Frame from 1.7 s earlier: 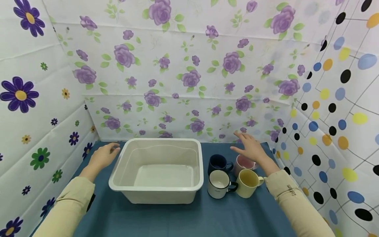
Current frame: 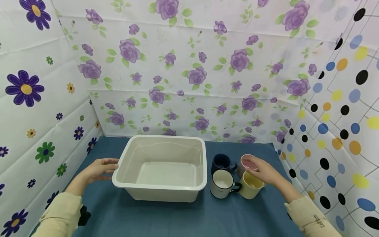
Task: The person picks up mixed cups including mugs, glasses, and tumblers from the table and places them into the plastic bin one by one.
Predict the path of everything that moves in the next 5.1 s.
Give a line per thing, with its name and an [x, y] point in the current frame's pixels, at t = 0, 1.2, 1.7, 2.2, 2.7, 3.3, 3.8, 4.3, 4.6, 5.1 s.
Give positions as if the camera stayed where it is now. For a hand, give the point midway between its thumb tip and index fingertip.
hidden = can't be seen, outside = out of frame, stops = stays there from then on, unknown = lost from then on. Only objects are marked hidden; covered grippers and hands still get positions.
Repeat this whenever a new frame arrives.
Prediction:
right hand: [239, 162] [247, 171] [246, 175] [244, 176] [243, 177] [244, 179] [244, 178] [245, 179] [244, 179] [242, 177]

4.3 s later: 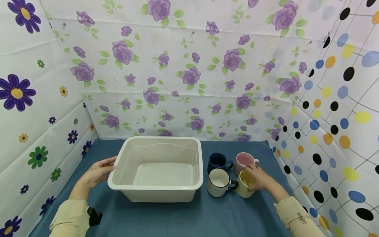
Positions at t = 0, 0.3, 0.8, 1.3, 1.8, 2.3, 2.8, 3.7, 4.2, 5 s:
yellow mug: [246, 184] [246, 184] [246, 185] [247, 185] [248, 174] [240, 163] [222, 152] [182, 148] [164, 154] [149, 164]
right hand: [241, 177] [240, 177] [238, 175] [238, 174] [237, 163] [230, 151] [212, 140] [173, 136] [156, 140] [142, 152]

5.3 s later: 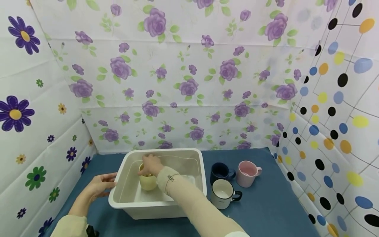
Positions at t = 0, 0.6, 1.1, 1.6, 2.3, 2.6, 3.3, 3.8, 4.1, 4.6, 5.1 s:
right hand: [141, 166] [143, 173] [145, 177] [145, 175] [143, 174] [143, 174] [148, 173] [154, 175] [163, 173] [168, 178] [185, 186]

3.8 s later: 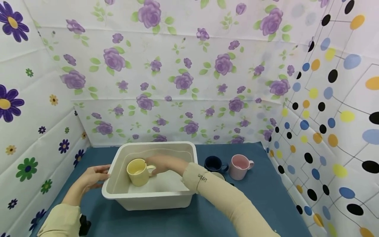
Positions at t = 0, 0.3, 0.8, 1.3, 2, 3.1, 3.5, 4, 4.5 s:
white mug with black rim and handle: [217, 178] [217, 178] [217, 178] [217, 178] [217, 178] [214, 186] stops
right hand: [148, 167] [156, 165] [162, 170] [178, 178] [202, 176] [206, 172] [204, 174] stops

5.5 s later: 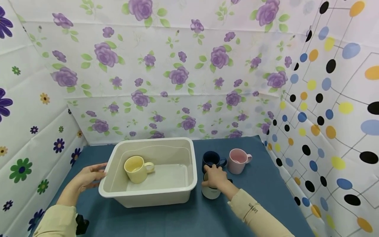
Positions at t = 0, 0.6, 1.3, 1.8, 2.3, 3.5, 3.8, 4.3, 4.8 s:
white mug with black rim and handle: [211, 186] [213, 168] [212, 159] [209, 155] [201, 152] [167, 163] [159, 167] [149, 175] [143, 180]
right hand: [200, 174] [202, 159] [200, 148] [197, 144] [187, 140] [153, 152] [146, 155] [138, 164] [133, 169]

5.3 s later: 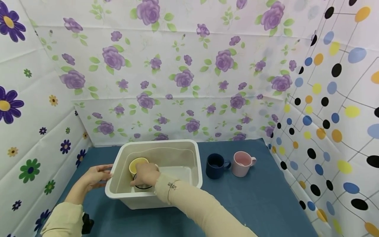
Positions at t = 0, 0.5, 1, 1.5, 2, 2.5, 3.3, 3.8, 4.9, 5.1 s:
right hand: [134, 177] [133, 179] [133, 182] [132, 183] [131, 182] [130, 183] [133, 182] [142, 176] [157, 171] [162, 169]

